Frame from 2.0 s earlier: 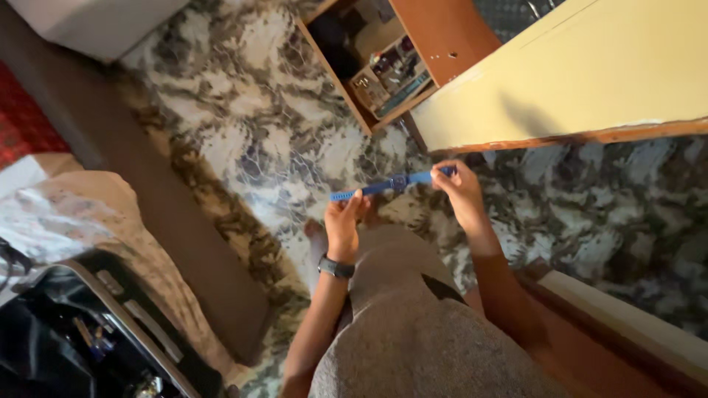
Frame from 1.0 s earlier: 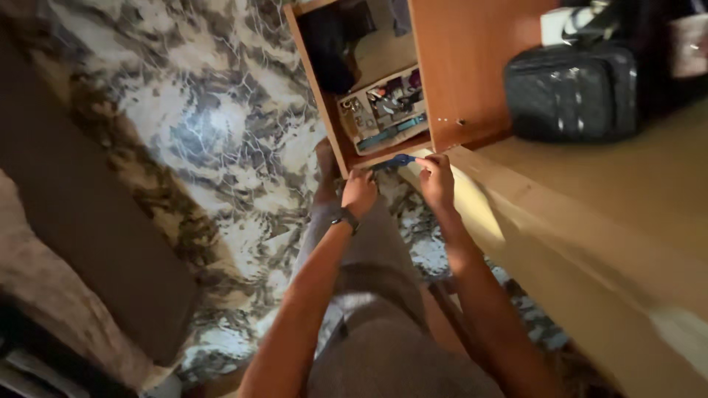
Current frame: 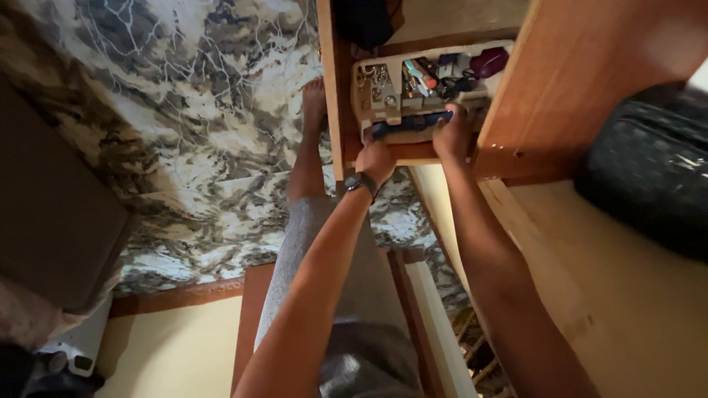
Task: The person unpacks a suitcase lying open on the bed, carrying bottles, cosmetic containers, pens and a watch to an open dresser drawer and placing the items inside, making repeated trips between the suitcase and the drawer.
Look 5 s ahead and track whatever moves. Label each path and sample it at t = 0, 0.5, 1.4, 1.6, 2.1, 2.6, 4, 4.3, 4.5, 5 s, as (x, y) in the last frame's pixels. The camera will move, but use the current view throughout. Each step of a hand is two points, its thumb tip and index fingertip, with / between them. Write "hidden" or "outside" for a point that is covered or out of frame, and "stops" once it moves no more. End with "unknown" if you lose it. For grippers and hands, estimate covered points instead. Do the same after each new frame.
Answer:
dark blue wristwatch: (415, 122) (398, 91) stops
left hand: (391, 153)/(386, 152) (361, 195)/(360, 187) (152, 362)/(162, 350) outside/(106, 392) outside (70, 362)/(81, 352) outside outside outside outside
right hand: (441, 123)/(449, 110) (385, 159)/(390, 142) (189, 341)/(193, 325) (158, 351)/(164, 344) outside outside outside outside outside outside

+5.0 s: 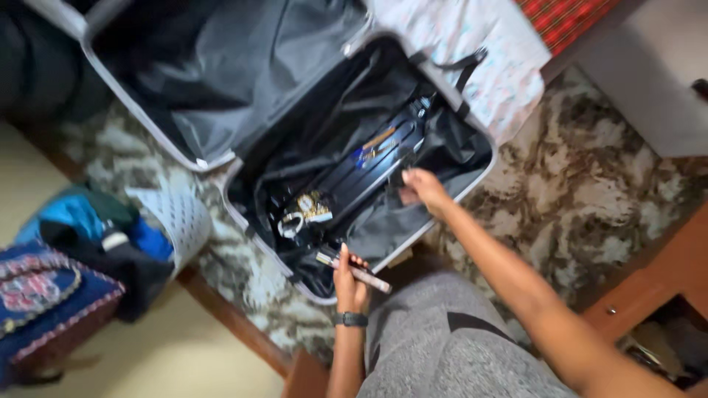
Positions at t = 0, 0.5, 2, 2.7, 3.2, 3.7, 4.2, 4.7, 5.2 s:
slim pink perfume tube: (354, 272) outside outside outside outside outside outside outside outside
black cosmetic tube: hidden (591, 344) outside outside outside outside hidden hidden hidden
dark oval makeup brush: (407, 190) outside outside outside outside outside stops
left hand: (342, 248)/(349, 257) (598, 358)/(597, 359) outside outside outside outside outside outside outside
right hand: (406, 176)/(404, 182) outside/(589, 383) outside outside outside outside outside outside outside

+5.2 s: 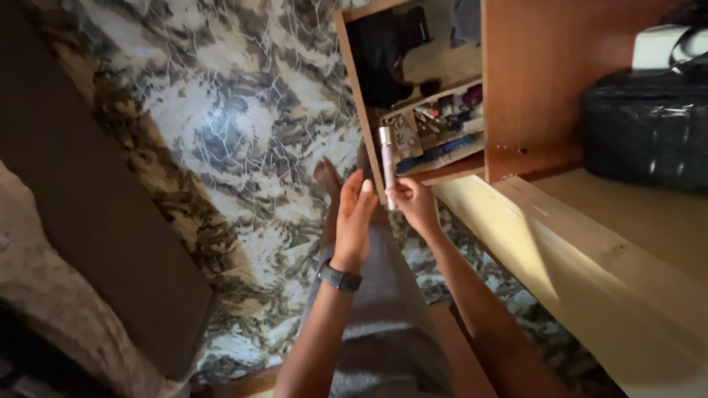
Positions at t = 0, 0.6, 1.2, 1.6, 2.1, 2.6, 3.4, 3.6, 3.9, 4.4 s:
gold metal-band watch: hidden hidden hidden hidden outside outside outside outside (9, 337) (91, 392)
left hand: (365, 189)/(360, 173) (325, 199)/(331, 191) (315, 268)/(326, 259) (232, 387)/(248, 371) outside outside outside outside outside outside
right hand: (388, 192)/(392, 184) (399, 152)/(402, 152) (375, 238)/(370, 225) (356, 383)/(354, 367) outside outside outside outside outside outside

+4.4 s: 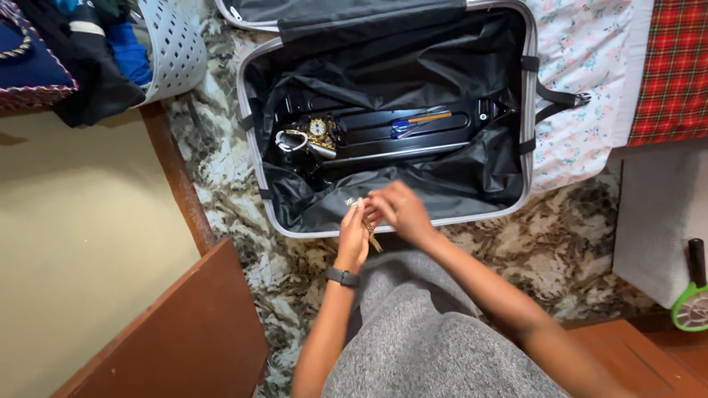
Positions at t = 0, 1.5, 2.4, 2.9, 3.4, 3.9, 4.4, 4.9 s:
gold metal-band watch: (367, 227) (374, 212) (415, 233) (434, 339) outside outside outside outside
dark metal link bracelet: hidden (411, 134) (408, 307) outside outside outside outside outside
left hand: (357, 202)/(370, 203) (343, 199)/(383, 197) (407, 282)/(443, 278) outside outside outside outside outside
right hand: (381, 197)/(379, 192) (417, 140)/(411, 143) (427, 347)/(421, 337) outside outside outside outside outside

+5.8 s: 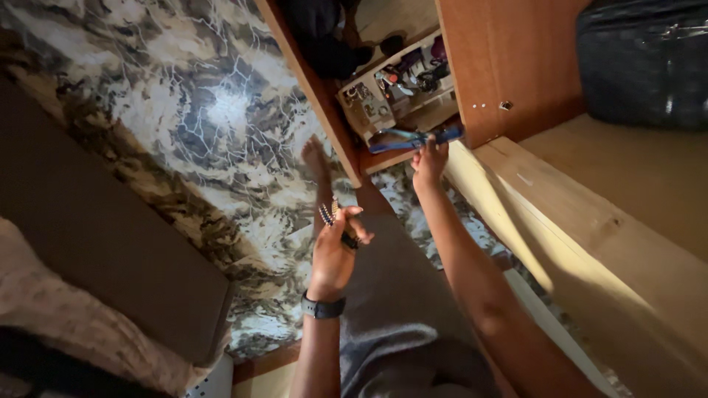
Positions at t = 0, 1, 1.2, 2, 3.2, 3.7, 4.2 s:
dark blue wristwatch: (423, 140) (514, 27) (520, 44) stops
teal wristwatch: (414, 136) (513, 21) (517, 26) (486, 60) stops
black wristwatch: hidden (495, 32) (493, 33) hidden (491, 50) stops
gold metal-band watch: (337, 214) (345, 210) (360, 201) (405, 213) (395, 119) hidden hidden
dark metal link bracelet: (327, 217) (337, 216) (353, 207) (396, 200) hidden (392, 162) (409, 119)
left hand: (335, 216)/(357, 214) (354, 217)/(371, 214) (368, 209)/(385, 211) (404, 213)/(417, 218) (370, 142)/(358, 137) (394, 163)/(393, 158) (382, 148)/(373, 145)
right hand: (431, 135)/(431, 138) outside/(545, 0) (551, 13)/(541, 27) (418, 188)/(411, 178) (425, 106)/(420, 102) (411, 142)/(406, 143) (426, 113)/(431, 109)

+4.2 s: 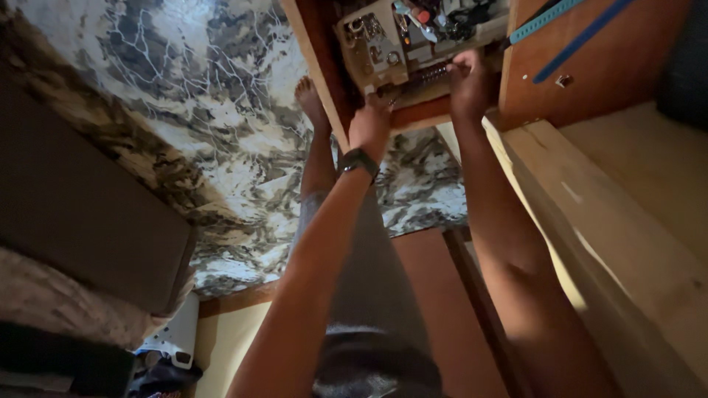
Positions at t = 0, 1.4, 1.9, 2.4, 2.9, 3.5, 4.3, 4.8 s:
dark blue wristwatch: (603, 22) (603, 22) (603, 22) (603, 22) (603, 22) outside (477, 131) (437, 85)
black wristwatch: outside outside (431, 117) (436, 69) (440, 69) (529, 59) stops
dark metal link bracelet: (426, 76) (456, 78) (456, 78) hidden hidden hidden hidden hidden
left hand: (385, 109)/(374, 103) (449, 84)/(442, 62) (411, 139)/(416, 122) (390, 107)/(397, 96) (410, 117)/(408, 98) (438, 101)/(438, 89) (438, 159)/(445, 122) (394, 105)/(404, 87)
right hand: (449, 69)/(455, 65) outside (469, 111)/(480, 105) (453, 63)/(463, 55) (465, 64)/(466, 51) outside (485, 121)/(483, 111) (450, 72)/(456, 77)

